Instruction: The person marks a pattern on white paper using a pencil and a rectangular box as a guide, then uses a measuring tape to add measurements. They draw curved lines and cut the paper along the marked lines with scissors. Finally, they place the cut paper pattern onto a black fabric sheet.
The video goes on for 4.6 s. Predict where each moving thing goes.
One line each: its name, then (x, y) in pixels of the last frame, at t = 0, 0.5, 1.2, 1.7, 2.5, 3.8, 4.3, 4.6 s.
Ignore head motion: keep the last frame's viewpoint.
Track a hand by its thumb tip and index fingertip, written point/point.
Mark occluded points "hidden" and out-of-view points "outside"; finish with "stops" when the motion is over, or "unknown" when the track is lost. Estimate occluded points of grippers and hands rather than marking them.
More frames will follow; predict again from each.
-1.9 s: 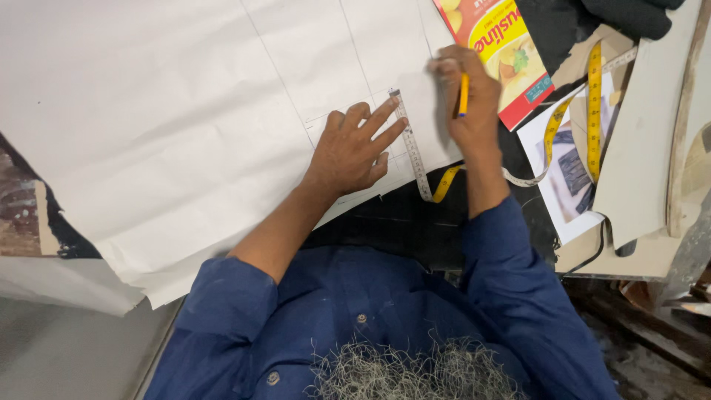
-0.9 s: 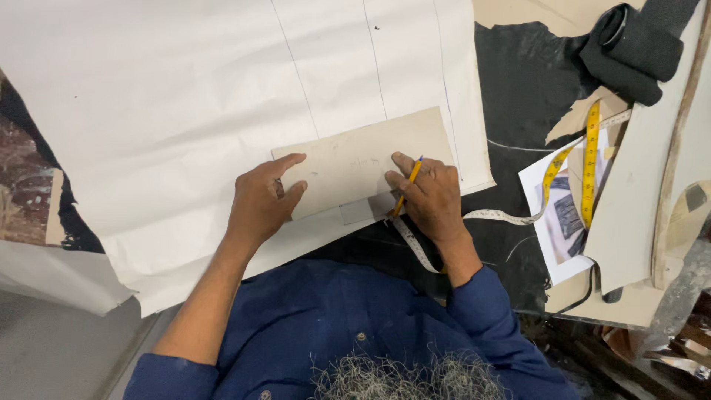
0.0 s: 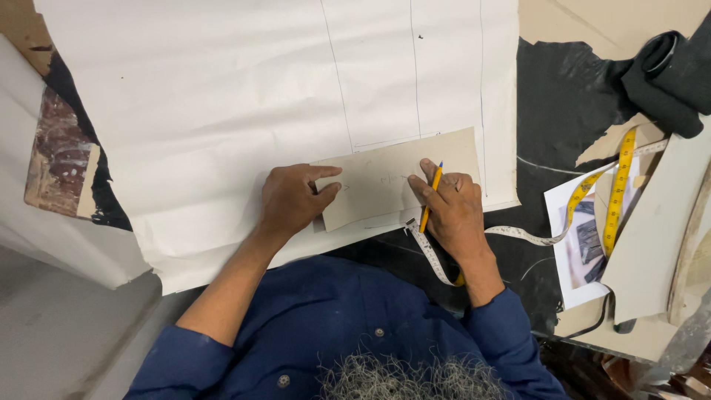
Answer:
yellow pen: (431, 196) (432, 195) (426, 193) (461, 149) (471, 142) (484, 136) (500, 153) (525, 175)
rectangular cardboard box panel: (394, 178) (395, 179) (393, 176) (384, 175) (394, 174) (404, 170) (423, 157) (441, 176)
left hand: (338, 186)/(337, 170) (339, 186)/(339, 169) (337, 181)/(336, 172) (360, 192)/(392, 167) (352, 195)/(376, 169) (354, 187)/(381, 162) (371, 183)/(381, 142) (376, 190)/(383, 142)
right hand: (422, 194)/(411, 178) (422, 194)/(411, 179) (416, 197)/(405, 177) (443, 147)/(448, 129) (451, 144)/(465, 121) (459, 124)/(457, 125) (471, 144)/(506, 128) (505, 160)/(518, 152)

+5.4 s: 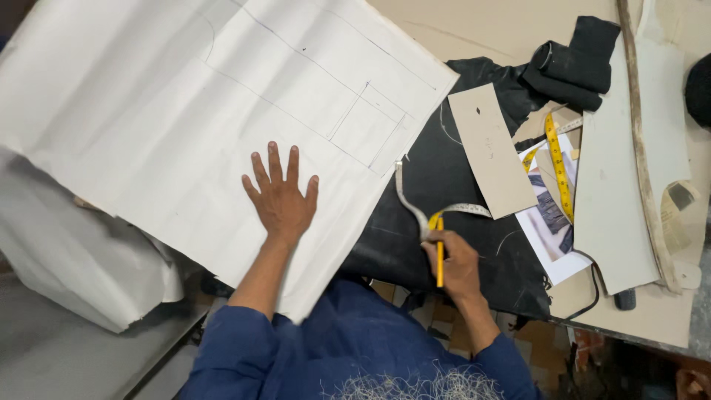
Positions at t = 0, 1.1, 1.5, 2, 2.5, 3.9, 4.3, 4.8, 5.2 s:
yellow pen: (440, 251) (413, 257) (396, 142) (401, 144) (397, 143) (402, 141) (413, 141) (486, 318) (519, 294)
yellow and white measuring tape: (437, 219) (503, 254) stops
large white pattern paper: (211, 111) (203, 179) (217, 164) stops
left hand: (314, 182)/(293, 150) (310, 165)/(303, 124) (302, 161)/(299, 122) (298, 151)/(288, 109) (297, 149)/(286, 108) (297, 144)/(287, 102) (297, 144)/(291, 100) (299, 115)/(334, 76) (301, 173)/(326, 137)
right hand: (426, 243)/(436, 232) (407, 262)/(402, 240) (387, 127)/(383, 126) (386, 134)/(386, 132) (385, 133)/(384, 130) (388, 128)/(387, 129) (402, 131)/(401, 126) (482, 304)/(485, 290) (503, 298)/(506, 295)

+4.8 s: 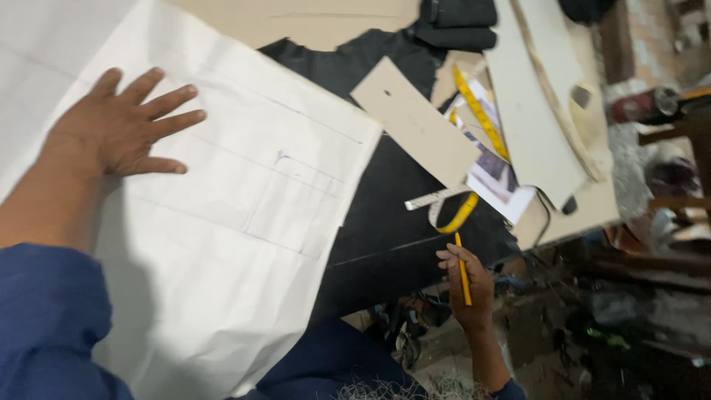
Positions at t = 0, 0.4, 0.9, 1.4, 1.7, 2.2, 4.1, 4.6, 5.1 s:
yellow pen: (462, 269) (482, 227) (465, 150) (512, 161) (549, 152) (551, 137) (520, 165) stops
rectangular cardboard box panel: (414, 122) (414, 122) (410, 123) (528, 108) (541, 91) stops
yellow and white measuring tape: (461, 214) (461, 214) (461, 214) (475, 157) (490, 134) stops
large white pattern paper: (156, 200) (156, 200) (156, 200) (156, 200) (156, 200) (196, 222) (338, 232) (258, 184) (241, 233)
red-handled scissors: hidden hidden hidden hidden hidden hidden (558, 173) (569, 150) (591, 236)
left hand: (184, 175)/(198, 115) (221, 230)/(226, 182) (291, 243)/(257, 217) (293, 249)/(261, 227) (295, 254)/(264, 227) (311, 278)/(287, 240) (346, 220)/(321, 205) (298, 237)/(276, 209) (247, 250)/(223, 235)
right hand: (454, 259)/(450, 244) (469, 239)/(470, 234) (445, 166)/(467, 144) (505, 183)/(526, 146) (549, 162)/(547, 152) (531, 155)/(545, 129) (563, 180)/(574, 166) (573, 151)/(590, 154) (574, 225)/(562, 231)

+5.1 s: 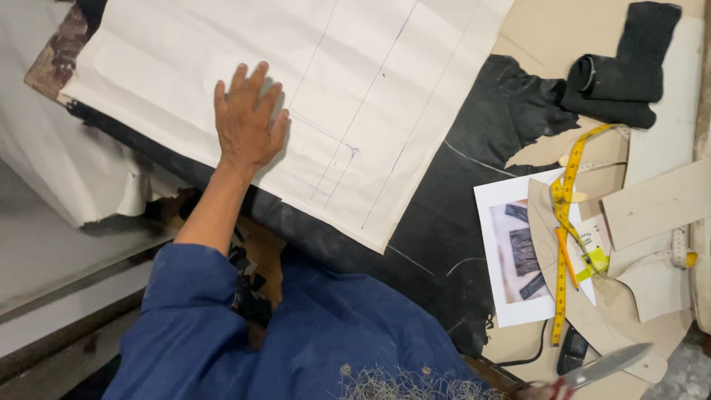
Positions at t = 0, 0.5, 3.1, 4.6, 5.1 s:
large white pattern paper: (289, 78) (331, 120) (331, 120) (320, 156) (311, 156)
red-handled scissors: (578, 379) (463, 288) (390, 233) (378, 250) (364, 242)
left hand: (284, 116)/(277, 88) (281, 128)/(254, 90) (281, 125)/(257, 102) (307, 225)/(302, 219) (306, 224)/(303, 220)
right hand: (569, 355)/(553, 352) (475, 314)/(486, 320) (396, 258)/(419, 261) (389, 271)/(413, 276) (374, 267)/(400, 267)

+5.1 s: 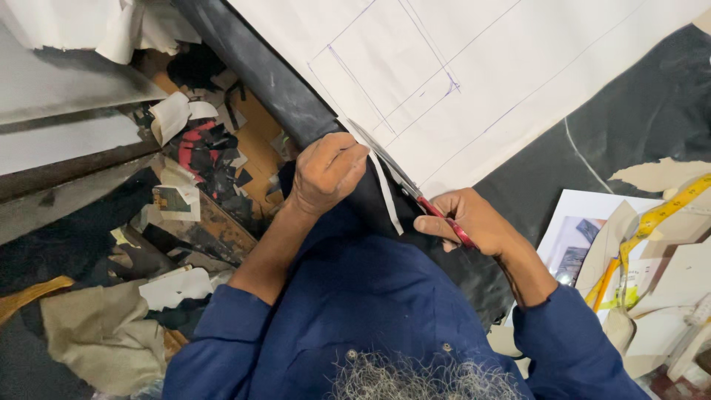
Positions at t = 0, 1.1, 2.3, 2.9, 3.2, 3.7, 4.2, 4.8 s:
large white pattern paper: (444, 67) (460, 46) outside outside outside outside outside outside
red-handled scissors: (416, 193) (394, 159) (360, 228) (351, 144) (355, 130) (354, 129) (371, 96) (396, 59)
left hand: (363, 151)/(365, 146) (372, 163)/(372, 159) (322, 41)/(341, 38) (341, 46)/(358, 44) (344, 46)/(362, 45) (344, 47)/(362, 46) (343, 39)/(362, 35) (343, 33)/(359, 34)
right hand: (418, 225)/(448, 235) (390, 190)/(417, 206) (346, 249)/(349, 267) (321, 163)/(318, 179) (322, 138)/(320, 160) (326, 139)/(317, 161) (346, 104)/(335, 133) (378, 61)/(360, 96)

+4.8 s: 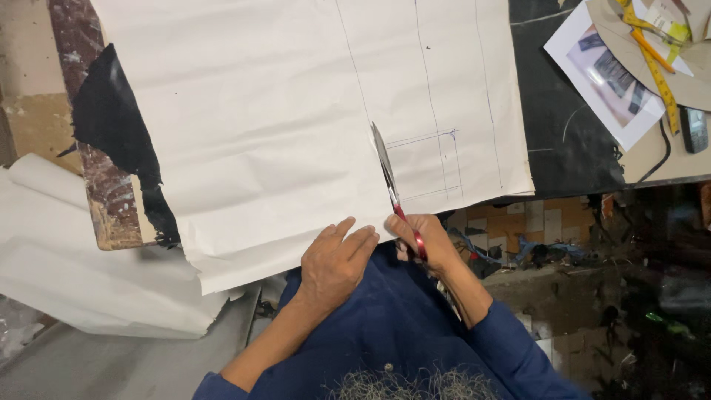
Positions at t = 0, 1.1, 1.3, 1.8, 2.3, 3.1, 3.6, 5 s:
large white pattern paper: (306, 117) (294, 101) (293, 100) (291, 98) (293, 103) outside (367, 2) (440, 27)
red-handled scissors: (394, 200) (371, 134) (367, 132) (356, 112) (349, 100) (489, 199) (542, 193) (444, 146)
left hand: (366, 243)/(374, 234) (372, 247)/(374, 241) (371, 245)/(374, 238) (374, 243)/(373, 240) (377, 250)/(377, 247) (154, 23)/outside (302, 114)/(294, 70) (331, 103)/(338, 116)
right hand: (388, 214)/(397, 240) (362, 146)/(374, 178) (356, 149)/(376, 174) (343, 126)/(362, 149) (336, 113)/(360, 136) (453, 214)/(472, 223) (502, 199)/(505, 211) (452, 161)/(441, 189)

